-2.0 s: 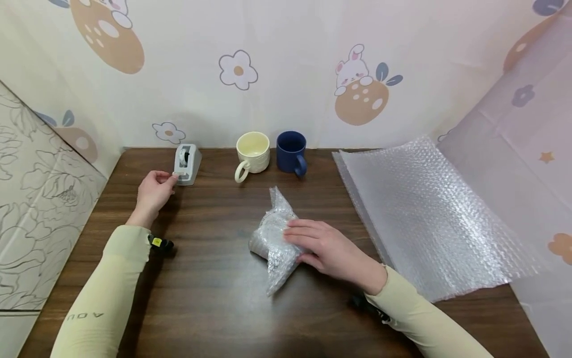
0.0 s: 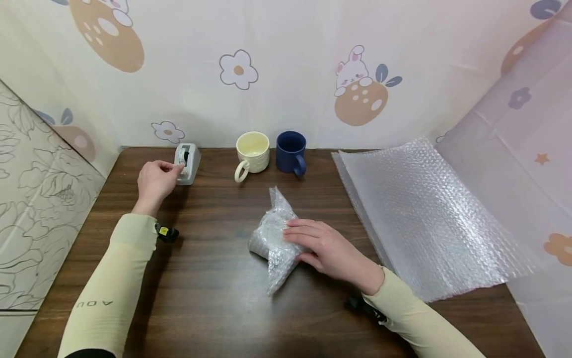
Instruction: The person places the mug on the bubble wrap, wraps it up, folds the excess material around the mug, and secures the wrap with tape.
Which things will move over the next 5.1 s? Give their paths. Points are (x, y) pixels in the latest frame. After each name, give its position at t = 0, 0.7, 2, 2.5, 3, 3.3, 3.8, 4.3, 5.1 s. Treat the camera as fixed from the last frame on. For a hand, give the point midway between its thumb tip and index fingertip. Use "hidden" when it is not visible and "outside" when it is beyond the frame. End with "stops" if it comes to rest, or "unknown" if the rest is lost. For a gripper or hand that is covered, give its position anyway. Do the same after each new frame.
strip of clear tape: (183, 163) (179, 172) (170, 171) (165, 185) (175, 186) (179, 186) (179, 186) (176, 179) (178, 184)
left hand: (184, 167) (181, 169) (171, 176) (175, 180) (183, 182) (185, 182) (186, 183) (181, 177) (185, 182)

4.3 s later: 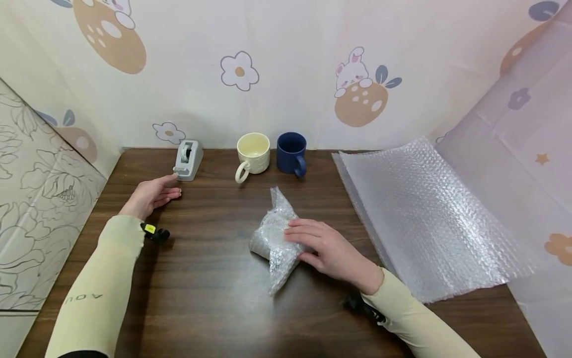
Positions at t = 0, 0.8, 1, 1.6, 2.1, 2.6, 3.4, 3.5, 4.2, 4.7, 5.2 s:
strip of clear tape: (177, 180) (179, 184) (190, 184) (249, 208) (272, 224) (278, 230) (270, 228) (268, 223) (246, 223) (246, 220) (260, 246)
left hand: (182, 178) (186, 183) (198, 185) (253, 212) (277, 228) (279, 233) (264, 228) (263, 227) (255, 224) (255, 220) (264, 249)
right hand: (299, 249) (299, 249) (298, 250) (297, 251) (297, 232) (297, 235) (301, 229) (299, 229) (295, 226) (296, 225) (293, 219)

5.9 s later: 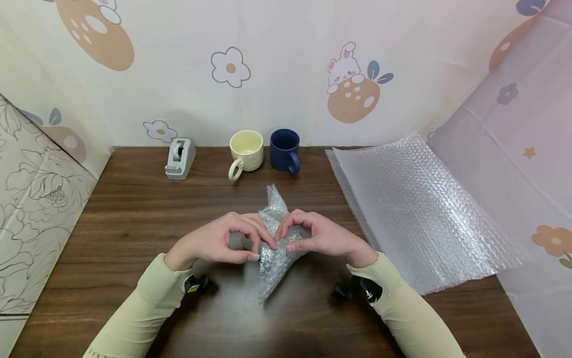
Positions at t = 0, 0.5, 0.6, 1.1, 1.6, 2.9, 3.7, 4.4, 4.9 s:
strip of clear tape: (271, 252) (267, 248) (267, 246) (267, 224) (267, 214) (259, 225) (266, 216) stops
left hand: (263, 259) (264, 260) (265, 260) (260, 232) (259, 223) (251, 241) (262, 234) stops
right hand: (292, 244) (290, 235) (290, 234) (293, 214) (294, 206) (281, 213) (284, 207) stops

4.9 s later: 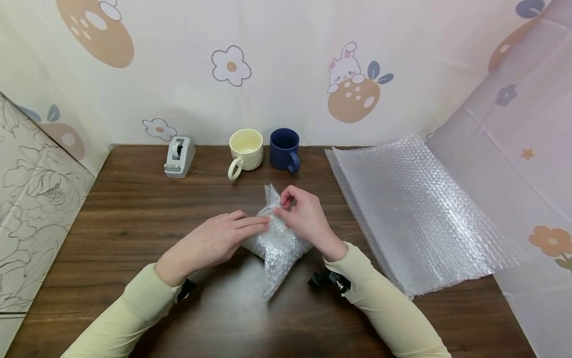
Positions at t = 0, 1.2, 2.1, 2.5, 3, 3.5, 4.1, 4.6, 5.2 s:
bubble-wrapped mug: (275, 241) (259, 240) (210, 212) (185, 206) (155, 200) (148, 200) (150, 199) (140, 210) (140, 210)
bubble wrap sheet: (418, 215) (418, 215) (418, 215) (418, 215) (418, 214) (429, 208) (444, 203) (335, 200) (293, 252)
left hand: (265, 232) (253, 241) (214, 217) (191, 209) (162, 202) (153, 200) (161, 194) (190, 193) (220, 223)
right hand: (287, 208) (278, 233) (241, 214) (291, 214) (377, 226) (408, 225) (440, 220) (374, 263) (338, 312)

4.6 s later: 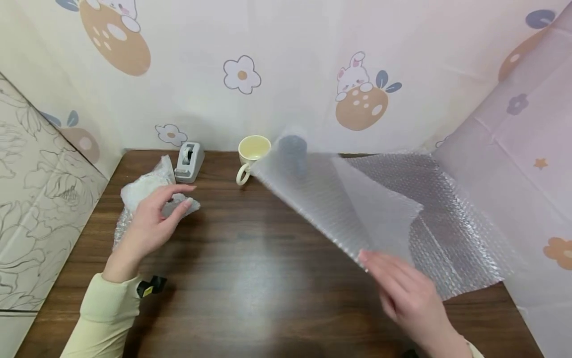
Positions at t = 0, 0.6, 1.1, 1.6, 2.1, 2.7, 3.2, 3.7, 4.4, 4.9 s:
bubble wrap sheet: (344, 204) (300, 256) (288, 267) (288, 267) (289, 266) (291, 265) (290, 264) (290, 264) hidden hidden
dark blue mug: (291, 155) (291, 155) (291, 155) (291, 155) (291, 155) (291, 155) (293, 157) (294, 159) (300, 167) (291, 220)
left hand: (200, 196) (228, 226) (220, 250) (225, 252) (230, 261) stops
right hand: (383, 269) (345, 318) (353, 292) (355, 282) (357, 247) (321, 182) (311, 175) (309, 173) (326, 188) (325, 238)

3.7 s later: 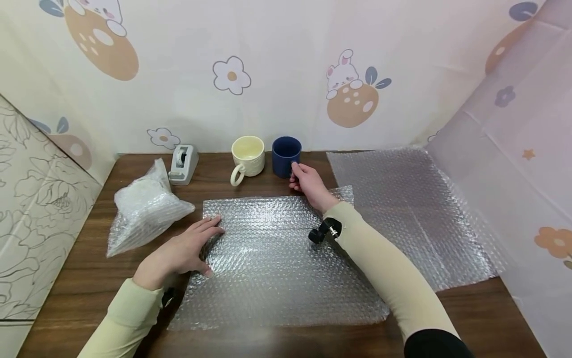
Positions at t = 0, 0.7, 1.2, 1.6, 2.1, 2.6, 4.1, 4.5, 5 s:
bubble wrap sheet: (279, 258) hidden hidden (280, 259) (281, 259) (281, 259) (284, 264) (288, 267) (288, 267)
dark blue mug: (286, 156) (289, 164) (280, 215) (277, 239) stops
right hand: (301, 170) (315, 183) (313, 232) (313, 255) (315, 255) (314, 254) (310, 257) stops

